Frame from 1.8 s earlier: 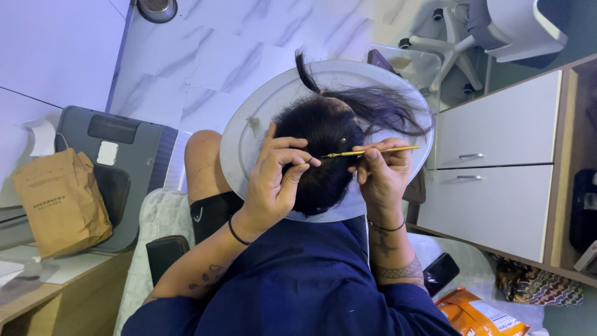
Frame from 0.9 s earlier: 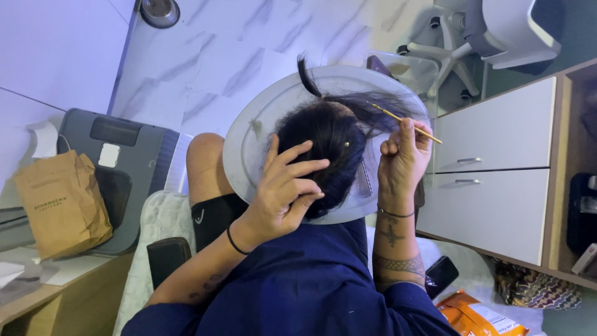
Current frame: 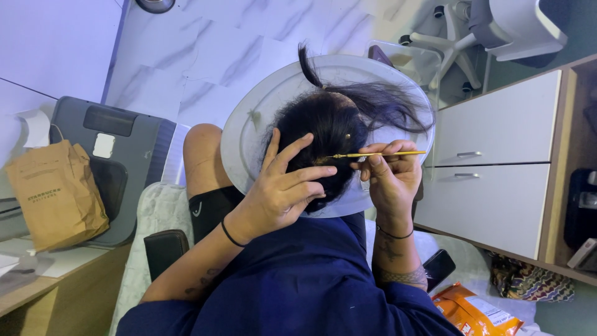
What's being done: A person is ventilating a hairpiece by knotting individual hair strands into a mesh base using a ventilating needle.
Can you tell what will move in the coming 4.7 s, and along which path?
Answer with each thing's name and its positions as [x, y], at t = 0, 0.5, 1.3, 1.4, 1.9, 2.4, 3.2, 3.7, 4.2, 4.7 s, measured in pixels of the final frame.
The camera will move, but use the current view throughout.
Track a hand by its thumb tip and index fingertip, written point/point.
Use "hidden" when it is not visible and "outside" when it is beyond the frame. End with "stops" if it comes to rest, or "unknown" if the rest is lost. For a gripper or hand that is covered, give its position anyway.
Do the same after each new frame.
gold ventilating needle: [378, 154] [369, 151] [370, 150] [369, 150] [376, 150] [378, 153] [383, 165] [386, 132] [387, 129] [420, 97]
left hand: [329, 191]/[323, 192] [329, 191]/[323, 193] [305, 162]/[304, 166] [304, 159]/[303, 164] [310, 158]/[310, 163] [313, 159]/[313, 164] [313, 160]/[311, 165] [314, 160]/[312, 164] [314, 161]/[311, 166] [318, 170]/[312, 172]
right hand: [377, 156]/[392, 150] [371, 150]/[380, 145] [367, 149]/[380, 145] [367, 149]/[379, 146] [374, 149]/[388, 145] [379, 151]/[391, 147] [380, 160]/[393, 159] [385, 129]/[400, 129] [383, 124]/[400, 121] [421, 92]/[425, 97]

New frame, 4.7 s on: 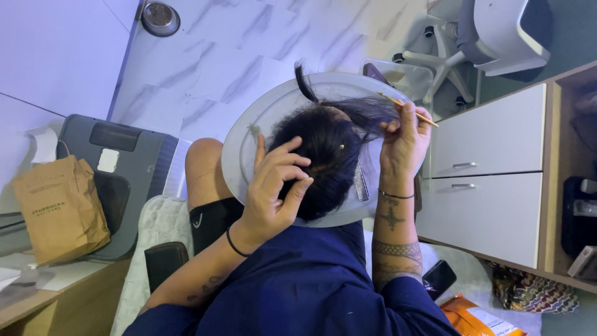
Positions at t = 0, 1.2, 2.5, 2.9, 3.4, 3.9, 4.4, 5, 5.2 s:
gold ventilating needle: [409, 110] [369, 167] [362, 160] [363, 162] [367, 164] [370, 172] [378, 136] [392, 152] [372, 168]
left hand: [311, 178]/[306, 180] [325, 201]/[318, 203] [302, 170]/[297, 172] [294, 168]/[294, 172] [302, 171]/[300, 176] [302, 169]/[301, 173] [304, 170]/[302, 174] [320, 200]/[314, 199] [320, 200]/[313, 200]
right hand: [410, 106]/[414, 110] [365, 169]/[382, 165] [358, 160]/[369, 154] [357, 162]/[371, 156] [365, 162]/[378, 157] [369, 165]/[380, 166] [376, 131]/[389, 131] [395, 146]/[398, 147] [370, 168]/[385, 163]

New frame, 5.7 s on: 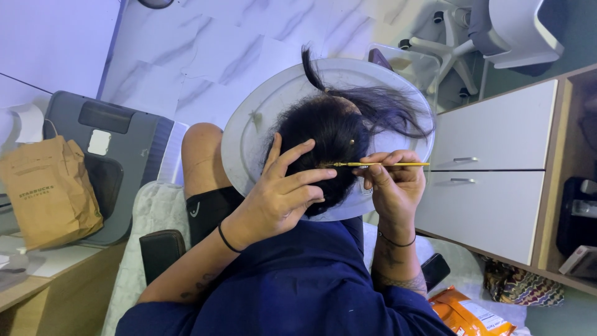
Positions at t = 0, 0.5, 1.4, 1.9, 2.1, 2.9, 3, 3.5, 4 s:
gold ventilating needle: [381, 164] [371, 154] [371, 155] [376, 153] [377, 157] [379, 165] [380, 167] [392, 140] [420, 117]
left hand: [329, 197]/[322, 198] [324, 198]/[319, 199] [309, 165]/[308, 168] [318, 164]/[316, 168] [318, 164]/[316, 168] [314, 165]/[313, 170] [315, 165]/[313, 169] [317, 171]/[315, 175] [325, 183]/[320, 183]
right hand: [376, 164]/[391, 159] [367, 154]/[378, 148] [367, 155]/[379, 150] [375, 152]/[387, 148] [377, 154]/[386, 150] [377, 162]/[390, 159] [383, 161]/[392, 161] [391, 136]/[404, 138] [423, 114]/[427, 118]

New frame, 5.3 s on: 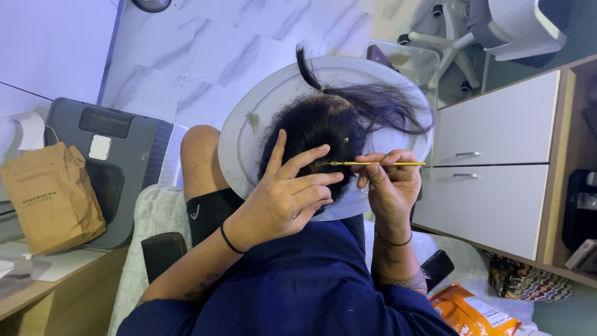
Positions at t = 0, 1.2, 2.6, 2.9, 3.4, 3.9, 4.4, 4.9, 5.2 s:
gold ventilating needle: [376, 163] [369, 153] [378, 164] [379, 153] [389, 126] [416, 129] [377, 161] [377, 162] [372, 152]
left hand: [335, 197]/[329, 198] [311, 167]/[306, 167] [313, 165]/[310, 169] [310, 166]/[307, 171] [313, 168]/[309, 171] [329, 192]/[323, 191] stops
right hand: [373, 163]/[389, 159] [367, 156]/[376, 148] [380, 159]/[387, 158] [379, 152]/[390, 151] [391, 122]/[402, 122] [420, 128]/[424, 130] [377, 162]/[392, 156] [374, 162]/[390, 158] [374, 154]/[383, 149]

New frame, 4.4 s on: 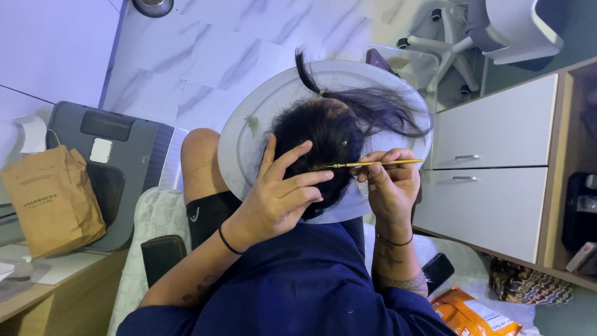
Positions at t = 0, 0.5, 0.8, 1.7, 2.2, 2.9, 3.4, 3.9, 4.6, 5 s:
gold ventilating needle: [375, 163] [375, 164] [370, 155] [368, 157] [371, 156] [374, 165] [379, 159] [390, 127] [380, 164] [375, 164]
left hand: [326, 195]/[320, 196] [325, 195]/[320, 197] [326, 196]/[320, 197] [311, 170]/[306, 172] [308, 167]/[307, 171] [311, 170]/[309, 174] [311, 170]/[309, 174] [313, 176]/[309, 179] [329, 200]/[322, 201] [327, 200]/[321, 200]
right hand: [375, 164]/[389, 158] [372, 165]/[387, 160] [372, 157]/[381, 152] [367, 155]/[378, 151] [371, 157]/[384, 151] [372, 164]/[388, 160] [381, 156]/[392, 156] [394, 123]/[404, 125] [386, 163]/[396, 158] [375, 165]/[390, 160]

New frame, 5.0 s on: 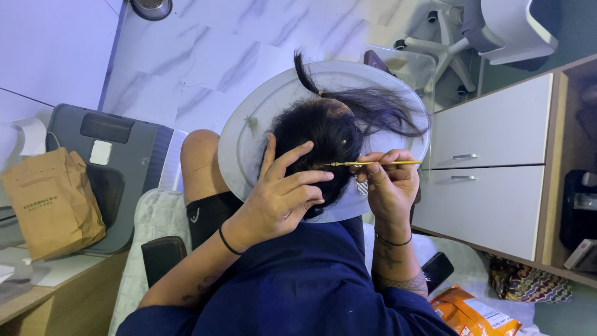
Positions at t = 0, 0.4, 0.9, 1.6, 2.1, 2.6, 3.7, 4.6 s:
gold ventilating needle: [374, 163] [370, 156] [365, 157] [367, 157] [374, 160] [373, 163] [419, 115] [376, 160]
left hand: [327, 198]/[321, 199] [328, 198]/[321, 199] [313, 172]/[306, 171] [308, 172]/[307, 175] [311, 169]/[309, 172] [309, 170]/[308, 174] [312, 177]/[309, 180] [335, 194]/[328, 195]
right hand: [374, 164]/[388, 159] [373, 156]/[383, 151] [365, 156]/[377, 150] [367, 157]/[379, 151] [377, 156]/[385, 152] [372, 162]/[387, 157] [424, 112]/[425, 117] [375, 160]/[390, 155]

